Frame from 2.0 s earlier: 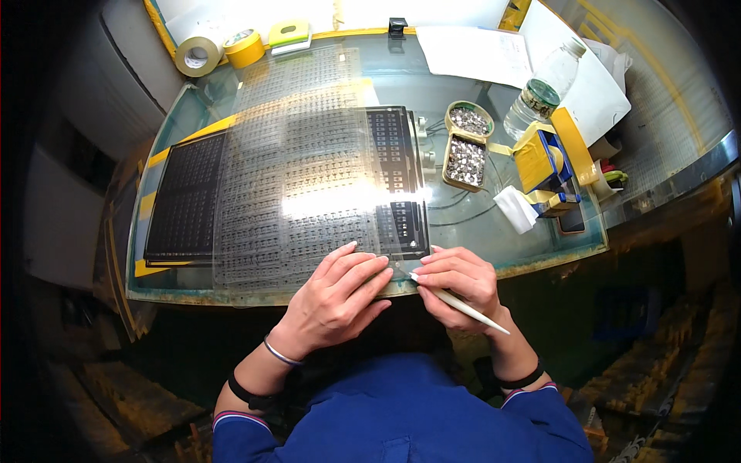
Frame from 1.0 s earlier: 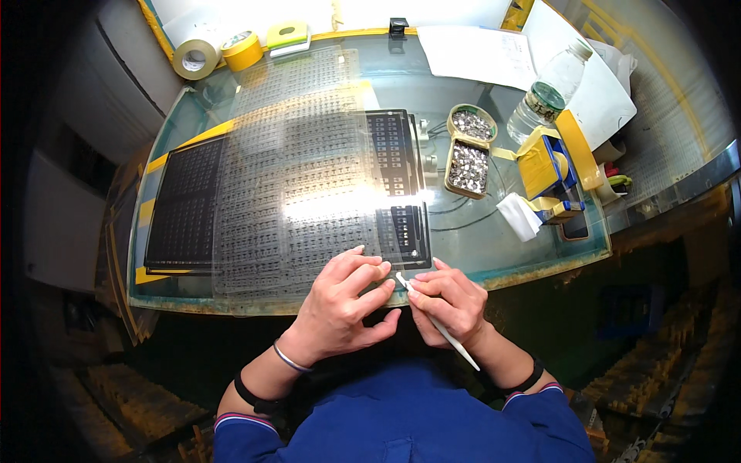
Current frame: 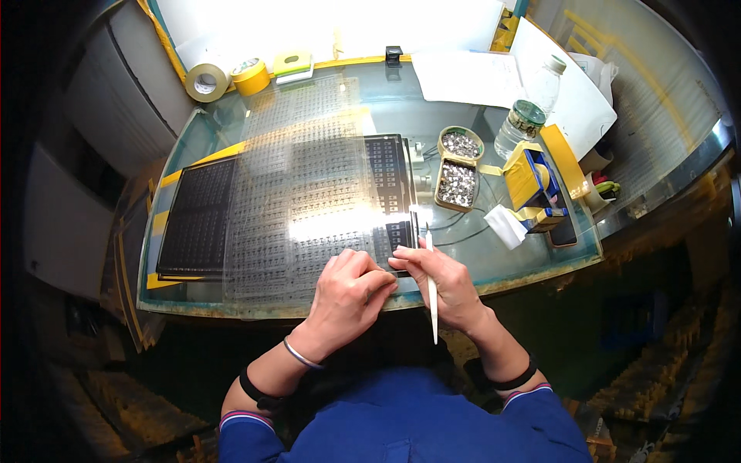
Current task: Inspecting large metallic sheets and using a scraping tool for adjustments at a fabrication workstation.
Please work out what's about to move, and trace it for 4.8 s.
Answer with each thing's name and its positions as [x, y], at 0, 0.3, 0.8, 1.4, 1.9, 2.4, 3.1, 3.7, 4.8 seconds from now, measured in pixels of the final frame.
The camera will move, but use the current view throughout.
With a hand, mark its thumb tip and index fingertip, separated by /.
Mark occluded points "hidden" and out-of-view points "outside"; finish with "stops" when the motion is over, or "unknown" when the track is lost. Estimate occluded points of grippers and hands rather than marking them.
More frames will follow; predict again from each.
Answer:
left hand: [390, 286]/[388, 279] [386, 282]/[385, 278] [381, 275]/[377, 272] [378, 270]/[377, 268] [375, 271]/[376, 268] [382, 277]/[384, 268] [382, 281]/[387, 271] [383, 280]/[385, 272] [377, 281]/[381, 277]
right hand: [403, 271]/[401, 254] [394, 296]/[399, 263] [391, 294]/[399, 267] [392, 269]/[394, 255] [394, 273]/[397, 260] [392, 275]/[400, 261] [390, 280]/[399, 269] unknown

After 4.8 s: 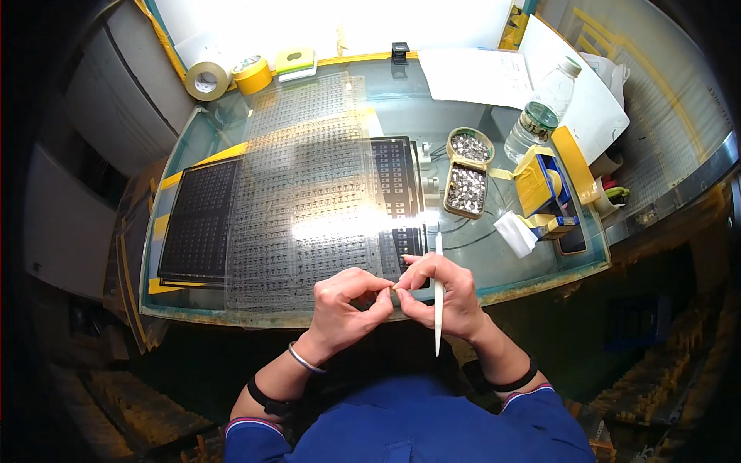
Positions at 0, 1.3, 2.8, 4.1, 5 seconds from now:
white-handled scraping knife: [439, 296] [459, 283] [595, 297] [434, 329] [433, 307]
transparent printed film sheets: [307, 196] [307, 196] [315, 200] [299, 207] [292, 208]
left hand: [384, 290]/[388, 285] [452, 182]/[448, 178] [364, 322]/[361, 290] [376, 321]/[370, 302] [377, 306]/[372, 295]
right hand: [400, 293]/[415, 287] [423, 263]/[438, 256] [588, 282]/[596, 283] [406, 314]/[400, 308] [402, 283]/[400, 271]

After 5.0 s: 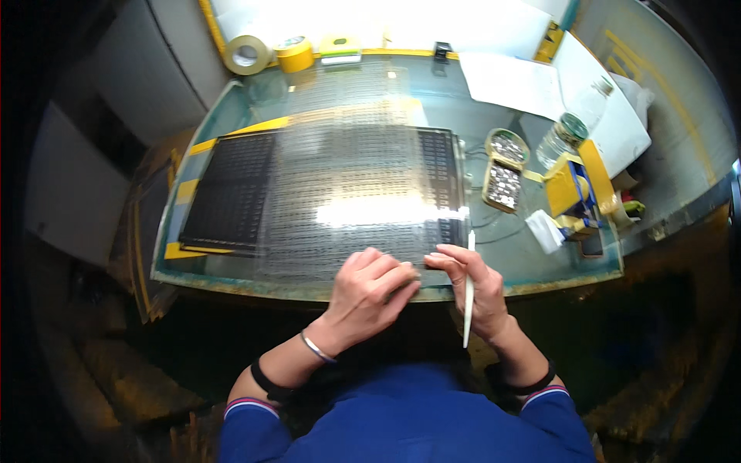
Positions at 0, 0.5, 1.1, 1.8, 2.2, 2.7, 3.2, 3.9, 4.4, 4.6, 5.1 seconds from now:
white-handled scraping knife: [469, 292] [464, 285] [458, 275] [460, 277] [457, 277] [454, 281] [452, 283] [454, 283] [457, 283] [457, 282] [447, 284]
small taped metal pin: hidden hidden [410, 254] [414, 256] [414, 257] [415, 261] [414, 264] [414, 266] [383, 240] [379, 239] hidden
left hand: [413, 288]/[411, 276] [419, 271]/[420, 265] [405, 258]/[407, 255] [407, 264]/[411, 253] [408, 265]/[411, 254] [412, 268]/[413, 259] [411, 269]/[411, 262] [411, 269]/[411, 263] [377, 240]/[385, 237] [368, 237]/[380, 237] [374, 240]/[384, 240]
right hand: [441, 266]/[441, 254] [436, 263]/[436, 256] [417, 261]/[425, 240] [419, 264]/[430, 249] [419, 265]/[429, 252] [418, 268]/[431, 260] [416, 271]/[431, 263] [417, 271]/[436, 270] [419, 271]/[436, 269] [419, 269]/[435, 268] [416, 277]/[413, 244]

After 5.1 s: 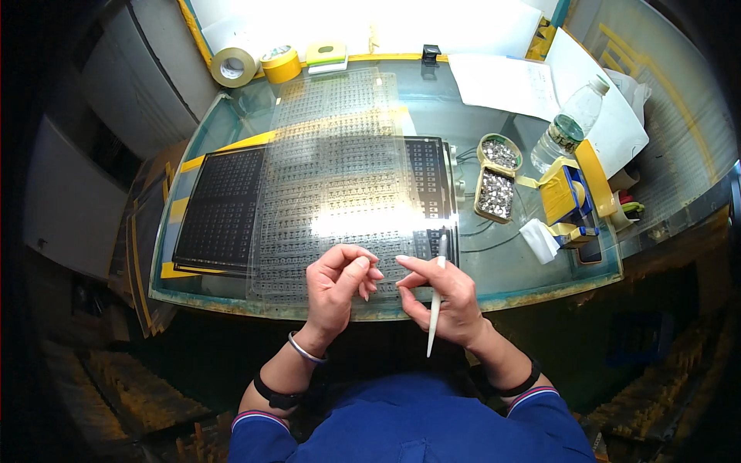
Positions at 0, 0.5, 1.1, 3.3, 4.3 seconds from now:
white-handled scraping knife: [437, 300] [424, 296] [431, 292] [589, 315] [472, 318]
transparent printed film sheets: [335, 190] [335, 190] [335, 190] [335, 190] [335, 211]
left hand: [362, 258]/[371, 257] [378, 270]/[387, 258] [380, 269]/[390, 251] [383, 270]/[394, 259] [244, 295]/[282, 320]
right hand: [405, 293]/[400, 261] [403, 287]/[386, 258] [406, 283]/[400, 247] [585, 295]/[587, 294] [445, 311]/[442, 305]

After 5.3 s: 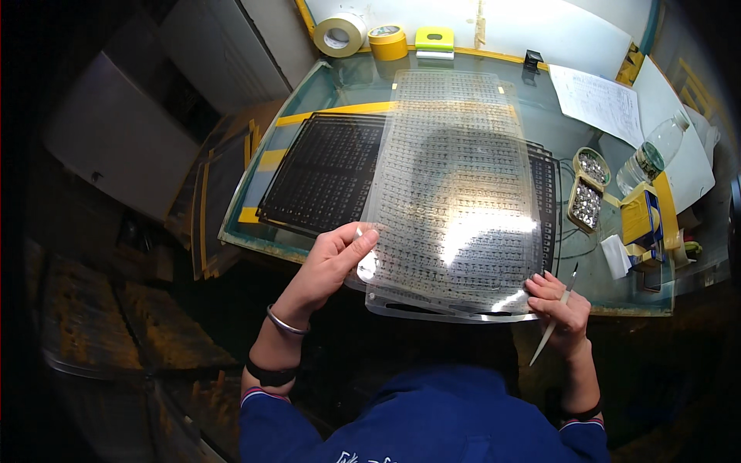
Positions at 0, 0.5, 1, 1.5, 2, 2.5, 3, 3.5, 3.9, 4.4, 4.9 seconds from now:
white-handled scraping knife: [555, 317] [555, 316] [552, 289] [547, 281] [572, 300] [552, 310] [553, 307] [539, 303] [541, 307] [550, 320] [533, 320]
transparent printed film sheets: [454, 191] [455, 192] [447, 176] [419, 179] [435, 185] [429, 182] [417, 179] [421, 183] stops
black patterned sheet: [413, 188] [413, 188] [413, 188] [413, 188] [413, 188] [413, 188] [413, 188] [422, 186] [421, 190] [426, 190] [431, 189]
left hand: [372, 232]/[389, 233] [364, 221]/[396, 239] [359, 241]/[371, 229] [386, 247]/[406, 252] [473, 269]/[487, 316] [484, 297]/[493, 258] [480, 285]/[484, 250] unknown
right hand: [531, 303]/[533, 300] [532, 302]/[534, 300] [527, 291]/[534, 267] [526, 272]/[536, 252] [555, 285]/[556, 245] [529, 290]/[532, 282] [526, 286]/[532, 276] [511, 285]/[513, 265] [513, 286]/[515, 273] [518, 297]/[517, 277] [510, 300]/[514, 293]

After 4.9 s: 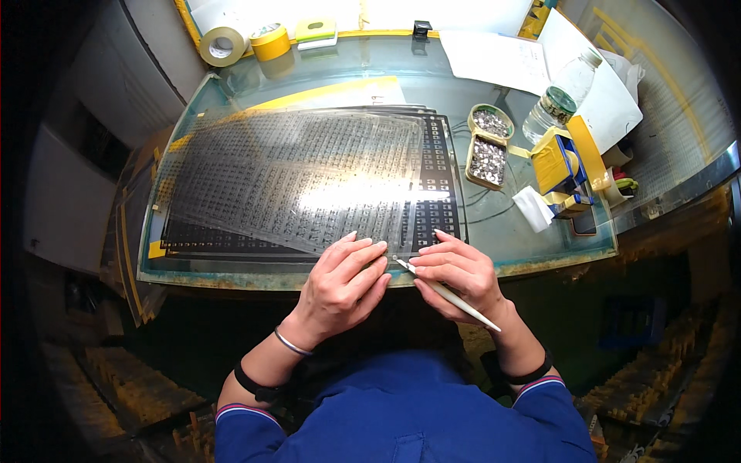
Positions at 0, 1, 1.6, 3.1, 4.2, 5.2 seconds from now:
white-handled scraping knife: [449, 295] [444, 298] [457, 293] [426, 279] [442, 271] [439, 264]
small taped metal pin: [394, 258] [394, 258] [394, 258] [391, 251] [385, 234] [398, 238]
left hand: [382, 276]/[385, 262] [388, 273]/[381, 260] [362, 260]/[372, 242] [373, 260]/[376, 251] [373, 239]/[375, 238] [382, 251]/[385, 242]
right hand: [419, 279]/[419, 271] [415, 275]/[416, 272] [420, 269]/[419, 260] [395, 256]/[397, 245] [403, 247]/[407, 235] [401, 249]/[411, 238]

